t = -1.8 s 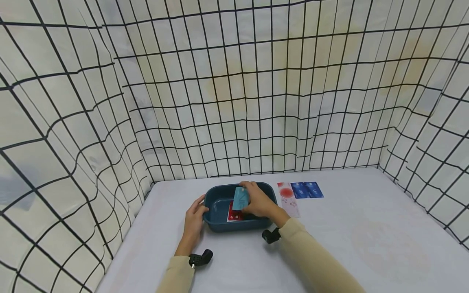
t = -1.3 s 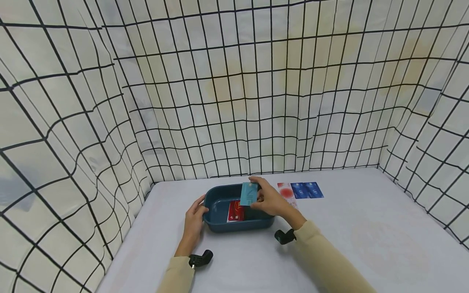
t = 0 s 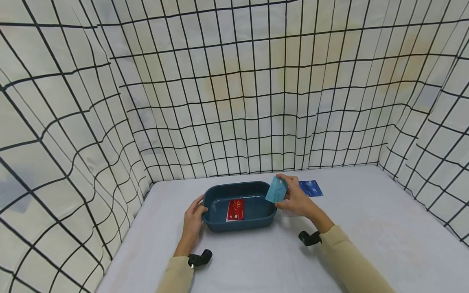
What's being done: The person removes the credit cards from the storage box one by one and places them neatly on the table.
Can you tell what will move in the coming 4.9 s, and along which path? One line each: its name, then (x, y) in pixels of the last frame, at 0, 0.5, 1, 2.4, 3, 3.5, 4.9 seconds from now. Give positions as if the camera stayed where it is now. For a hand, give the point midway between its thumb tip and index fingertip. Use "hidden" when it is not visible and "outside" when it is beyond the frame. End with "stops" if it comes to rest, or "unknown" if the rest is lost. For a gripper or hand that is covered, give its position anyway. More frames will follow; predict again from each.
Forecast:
teal credit card: (276, 190) (284, 189) (295, 189) (310, 206) (312, 205) (309, 207) (306, 207)
right hand: (267, 189) (274, 187) (286, 187) (299, 203) (303, 203) (300, 205) (299, 206)

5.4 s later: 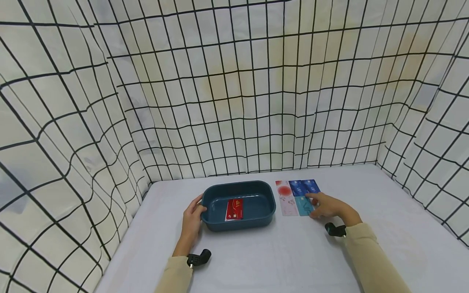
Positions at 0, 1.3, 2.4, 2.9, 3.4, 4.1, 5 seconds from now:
right hand: (298, 205) (294, 188) (230, 203) (225, 206) (227, 206) stops

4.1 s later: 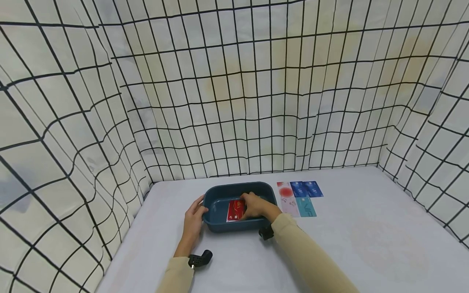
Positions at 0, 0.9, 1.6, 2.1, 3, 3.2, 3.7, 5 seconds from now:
red credit card: (236, 210) (236, 210) (235, 208) (235, 203) (233, 198) (233, 195) (243, 188) (302, 189)
right hand: (231, 209) (230, 208) (230, 206) (230, 202) (228, 195) (228, 192) (239, 186) (295, 188)

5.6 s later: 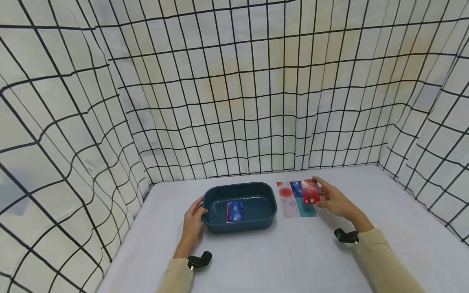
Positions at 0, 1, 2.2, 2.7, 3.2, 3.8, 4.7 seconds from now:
red credit card: (311, 191) (323, 200) (323, 206) stops
right hand: (304, 189) (316, 198) (315, 205) (317, 205) (315, 205) (316, 207) (305, 194)

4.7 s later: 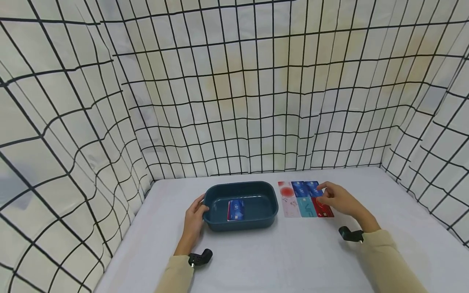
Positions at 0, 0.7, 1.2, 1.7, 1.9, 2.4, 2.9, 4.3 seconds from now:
right hand: (307, 194) (263, 201) (235, 202) (228, 205) (228, 206) (231, 208) (230, 209) (229, 199)

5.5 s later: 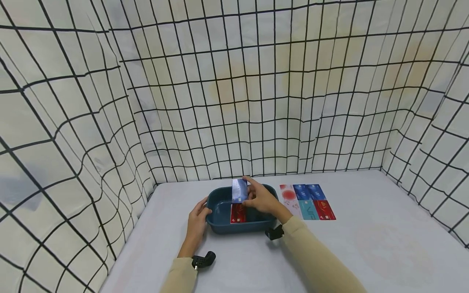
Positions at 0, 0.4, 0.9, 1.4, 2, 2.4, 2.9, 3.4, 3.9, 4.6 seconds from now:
blue credit card: (240, 190) (252, 191) (274, 195) (290, 202) (294, 220) (296, 224) (298, 227) (298, 230) stops
right hand: (234, 189) (245, 188) (267, 193) (283, 201) (286, 215) (288, 219) (290, 224) (290, 227) stops

